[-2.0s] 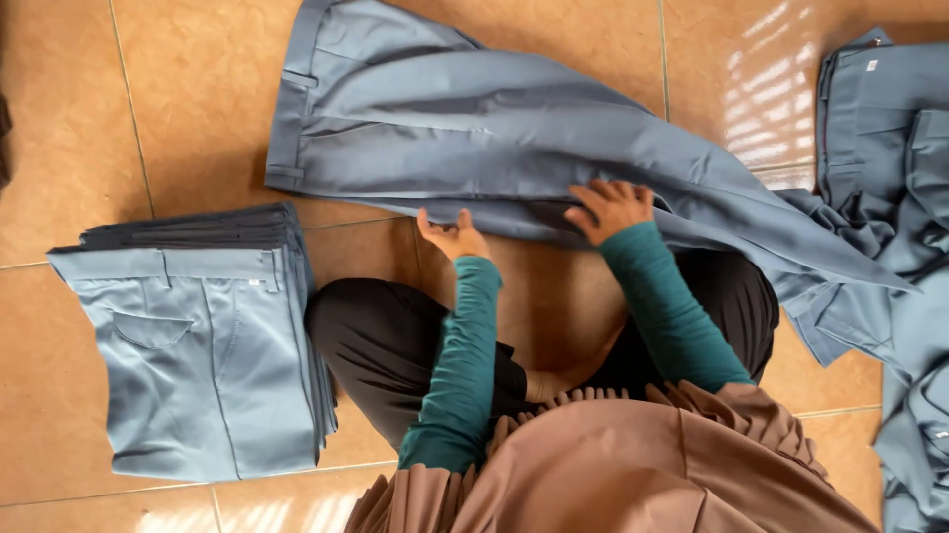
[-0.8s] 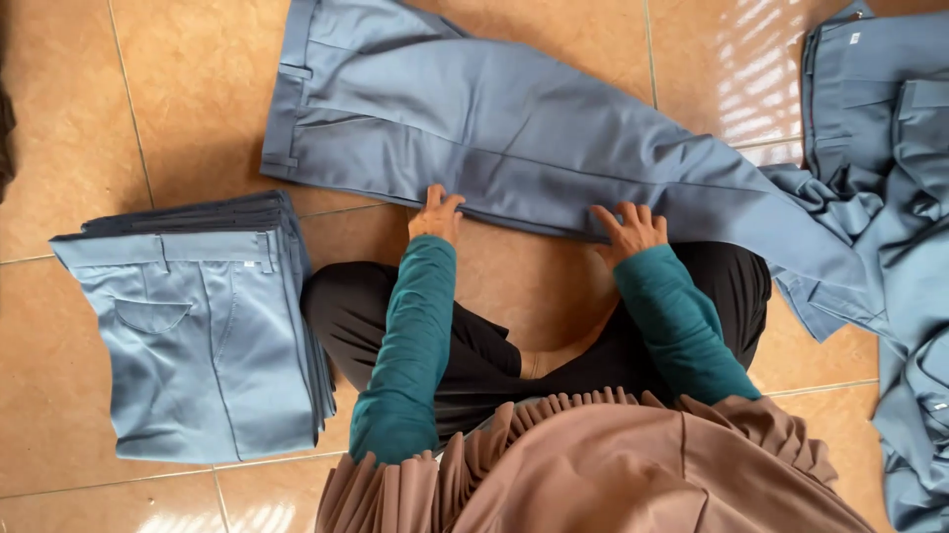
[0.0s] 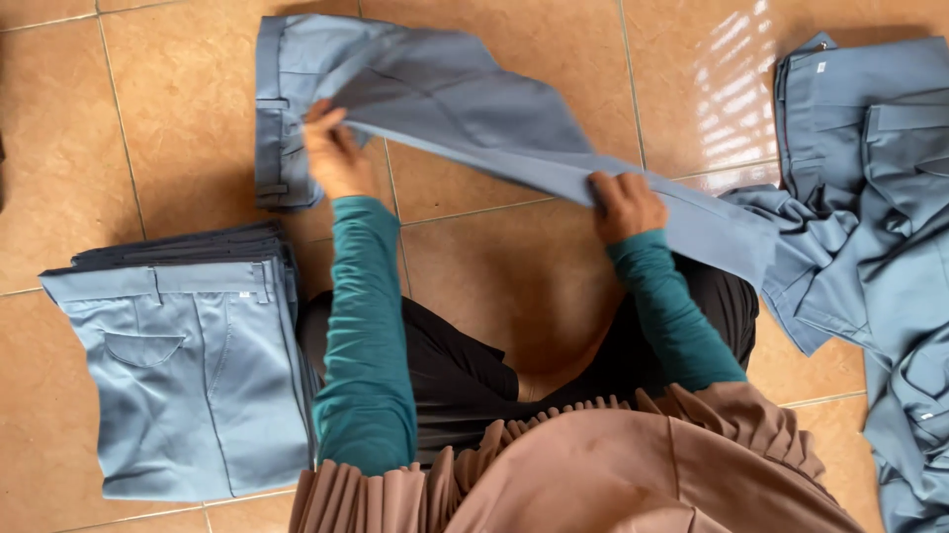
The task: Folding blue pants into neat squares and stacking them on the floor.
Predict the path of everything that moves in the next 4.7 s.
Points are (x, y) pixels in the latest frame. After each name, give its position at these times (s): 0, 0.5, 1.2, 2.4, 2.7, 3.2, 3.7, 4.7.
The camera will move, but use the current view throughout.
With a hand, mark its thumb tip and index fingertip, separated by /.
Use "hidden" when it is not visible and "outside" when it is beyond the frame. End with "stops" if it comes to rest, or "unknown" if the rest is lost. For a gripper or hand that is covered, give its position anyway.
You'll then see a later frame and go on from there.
blue pants: (482, 118) (404, 176) (402, 161) (389, 148) (396, 164) (406, 167) (406, 179) (406, 170)
left hand: (346, 128)/(338, 115) (341, 216)/(329, 231) (365, 179)/(383, 193) (267, 144)/(297, 131) (325, 194)/(340, 219) (417, 158)/(425, 142) (449, 130)/(449, 124) (492, 179)/(479, 152)
right hand: (600, 194)/(594, 182) (536, 257)/(532, 236) (638, 203)/(648, 204) (643, 121)/(673, 95) (614, 213)/(632, 195) (627, 195)/(646, 171) (626, 188)/(637, 172) (620, 207)/(645, 193)

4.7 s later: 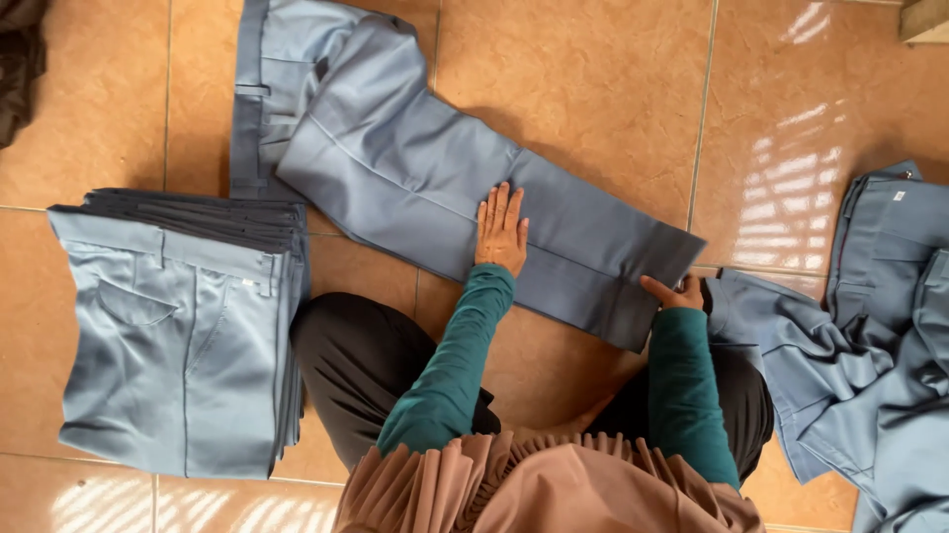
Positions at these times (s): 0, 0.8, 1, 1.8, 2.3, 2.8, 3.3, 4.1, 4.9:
blue pants: (442, 185) (548, 202) (513, 201) (487, 174) (481, 179) (494, 181) (472, 182) (492, 189) (499, 188)
left hand: (525, 218)/(519, 189) (724, 293)/(722, 258) (666, 230)/(661, 237) (526, 202)/(519, 173) (556, 204)/(553, 173) (521, 221)/(516, 190) (701, 230)/(695, 217) (709, 230)/(718, 223) (527, 230)/(518, 200)
right hand: (645, 277)/(674, 267) (797, 255)/(821, 230) (688, 236)/(730, 192) (609, 196)/(622, 181) (653, 223)/(683, 202) (617, 270)/(647, 250) (630, 304)/(653, 287) (622, 294)/(635, 287) (637, 290)/(653, 283)

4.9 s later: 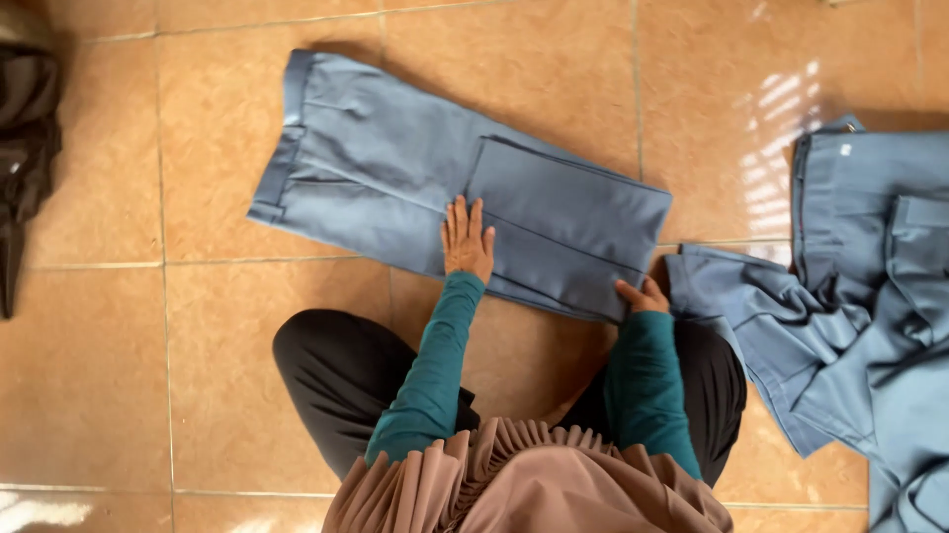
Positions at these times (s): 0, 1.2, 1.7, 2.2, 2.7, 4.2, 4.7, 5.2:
blue pants: (463, 192) (507, 222) (498, 225) (498, 226) (499, 232) (500, 216) (508, 227) (510, 224)
left hand: (491, 228)/(477, 201) (451, 243)/(443, 225) (468, 244)/(467, 212) (473, 236)/(465, 206) (458, 237)/(444, 210) (424, 272)/(391, 254) (449, 250)/(447, 238) (451, 201)/(458, 210)
right hand: (614, 276)/(632, 268) (501, 279)/(503, 265) (447, 243)/(456, 213) (519, 216)/(542, 187) (548, 268)/(571, 241) (549, 285)/(584, 259) (559, 264)/(561, 250) (501, 204)/(505, 211)

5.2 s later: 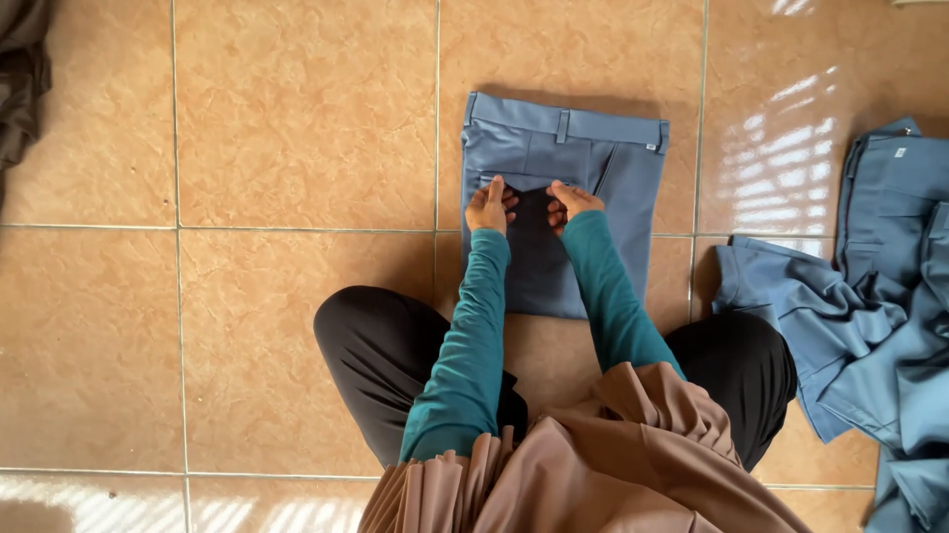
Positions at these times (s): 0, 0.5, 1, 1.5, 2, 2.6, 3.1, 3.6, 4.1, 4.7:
blue pants: (558, 204) (553, 208) (550, 197) (557, 196) (561, 209) (563, 209) (435, 182) (213, 288) (199, 311) (225, 281)
left hand: (500, 176)/(502, 187) (571, 188)/(578, 152) (497, 157)/(483, 129) (530, 245)/(522, 214) (507, 217)/(460, 201) (513, 214)/(486, 212) (380, 159)/(351, 149) (170, 287)/(139, 284) (268, 261)/(224, 247) (298, 257)/(265, 234)
right hand: (551, 182)/(551, 191) (587, 169)/(597, 139) (568, 173)/(586, 140) (591, 254)/(612, 225) (620, 228)/(659, 203) (621, 218)/(644, 204) (486, 175)/(507, 149) (284, 305)/(305, 255) (304, 243)/(282, 218) (309, 249)/(287, 221)

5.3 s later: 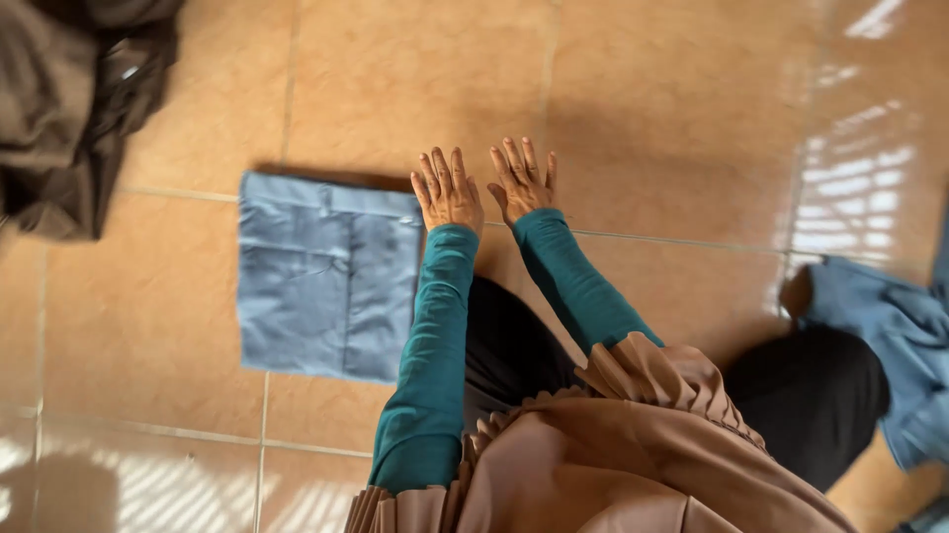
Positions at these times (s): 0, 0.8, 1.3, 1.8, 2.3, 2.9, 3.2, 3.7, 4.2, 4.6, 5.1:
blue pants: hidden outside outside outside outside outside outside (939, 289) (748, 203) (664, 191) (638, 178)
left hand: (471, 179)/(454, 149) (899, 352)/(929, 328) (867, 416)/(893, 392) (794, 206)/(769, 183) (792, 226)/(823, 212) (738, 227)/(682, 204) (699, 219)/(674, 193) (684, 220)/(668, 226) (469, 161)/(456, 160) (438, 185)/(414, 196) (492, 171)/(506, 168)
right hand: (490, 185)/(494, 147) (908, 358)/outside outside outside outside (795, 227)/(836, 178) (876, 189)/(859, 164) (732, 284)/(751, 247) (595, 242)/(585, 205) (572, 241)/(558, 212) (664, 284)/(664, 233)

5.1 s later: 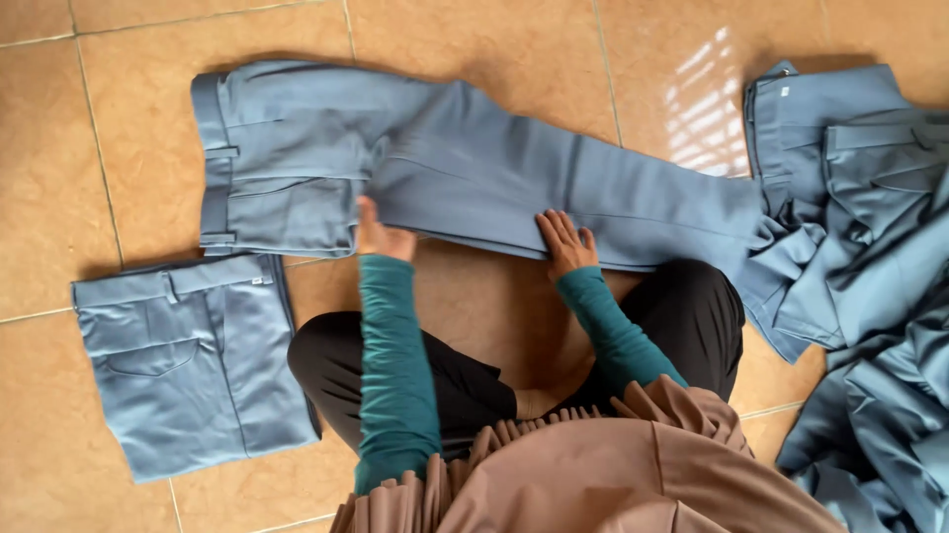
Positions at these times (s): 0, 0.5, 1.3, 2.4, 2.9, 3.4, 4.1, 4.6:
blue pants: (482, 178) (416, 179) (428, 180) (442, 187) (489, 193) (427, 189) (416, 174) (411, 176)
left hand: (360, 203)/(378, 196) (318, 232)/(284, 237) (427, 242)/(426, 240) (504, 226)/(487, 205) (632, 222)/(627, 223) (455, 193)/(449, 208) (505, 202)/(495, 173) (508, 205)/(497, 176)
right hand: (556, 262)/(540, 216) (551, 242)/(533, 221) (629, 216)/(646, 189) (672, 231)/(668, 201) (708, 218)/(713, 165) (519, 213)/(526, 185) (548, 190)/(558, 160) (578, 208)/(600, 184)

